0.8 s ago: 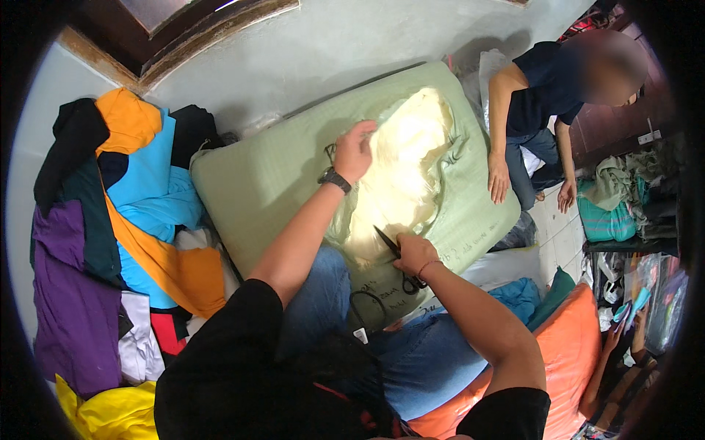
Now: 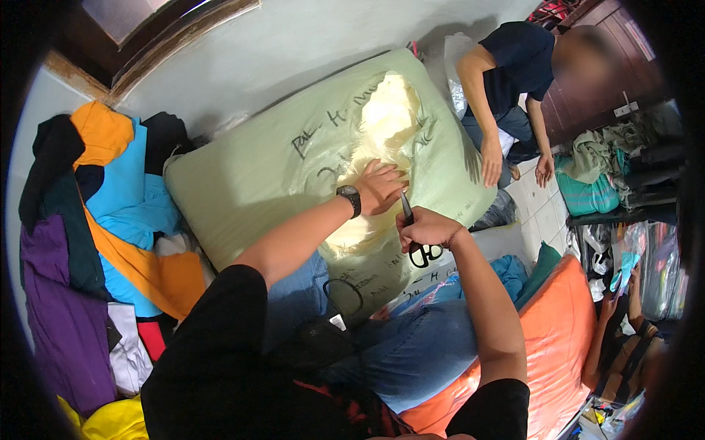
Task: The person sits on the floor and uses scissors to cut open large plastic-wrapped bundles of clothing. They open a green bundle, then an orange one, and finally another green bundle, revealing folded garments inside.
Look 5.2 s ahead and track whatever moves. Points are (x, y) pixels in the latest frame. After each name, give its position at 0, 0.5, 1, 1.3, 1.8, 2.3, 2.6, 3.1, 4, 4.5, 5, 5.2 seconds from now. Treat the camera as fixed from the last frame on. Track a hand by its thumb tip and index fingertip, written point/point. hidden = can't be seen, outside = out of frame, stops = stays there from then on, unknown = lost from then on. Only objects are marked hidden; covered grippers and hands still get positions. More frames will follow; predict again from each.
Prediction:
black scissors: (413, 229) (444, 221) (498, 264) outside outside outside outside outside outside stops
orange plastic-wrapped bundle: (551, 346) (551, 346) (551, 346) (551, 346) (551, 346) (551, 346) (473, 423) outside (473, 310) (422, 263) (420, 296) (420, 296)
teal plastic-wrapped bundle: (540, 273) (540, 273) (540, 273) (540, 273) (540, 273) (540, 273) (540, 273) (540, 273) (540, 273) (489, 408) (463, 404) (470, 411)
pale green wrapped bundle: (325, 181) (339, 179) (361, 188) stops
left hand: (405, 194)/(405, 186) (394, 203)/(371, 211) (370, 224)/(351, 201) (373, 278)/(369, 229) (327, 320)/(314, 283) (376, 382)/(365, 348) (387, 356)/(367, 354) (381, 365)/(377, 362) (130, 126)/(124, 81) (299, 393)/(288, 364) (392, 392)/(366, 375) (399, 394)/(375, 390)
right hand: (406, 236)/(407, 237) (425, 220)/(433, 224) (502, 268)/(502, 274) outside outside outside outside outside outside outside outside outside

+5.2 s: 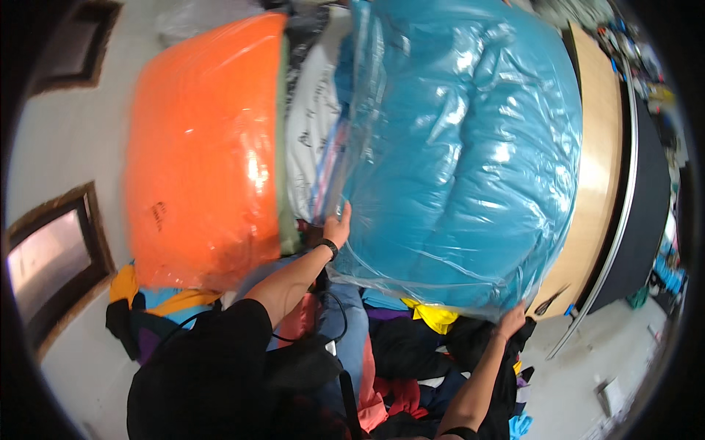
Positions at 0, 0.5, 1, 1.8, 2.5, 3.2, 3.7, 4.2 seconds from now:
teal plastic-wrapped bundle: (457, 159) (164, 165) (153, 180) (160, 163) stops
dark gray plastic-wrapped bundle: hidden (464, 254) (464, 254) (497, 238) (479, 255) (477, 318) (438, 326) (415, 309)
left hand: (350, 206)/(346, 220) (106, 242)/(109, 242) (184, 297)/(179, 286) (245, 296)/(237, 286) (273, 295)/(266, 280) (332, 347)/(340, 346) (297, 325)/(281, 318) (295, 282)/(299, 285)
right hand: (523, 297)/(510, 303) (332, 323)/(327, 336) (382, 311)/(373, 324) (471, 232)/(449, 235) (458, 243)/(448, 241) (421, 388)/(417, 384) (393, 391)/(394, 382) (391, 386)/(388, 378)

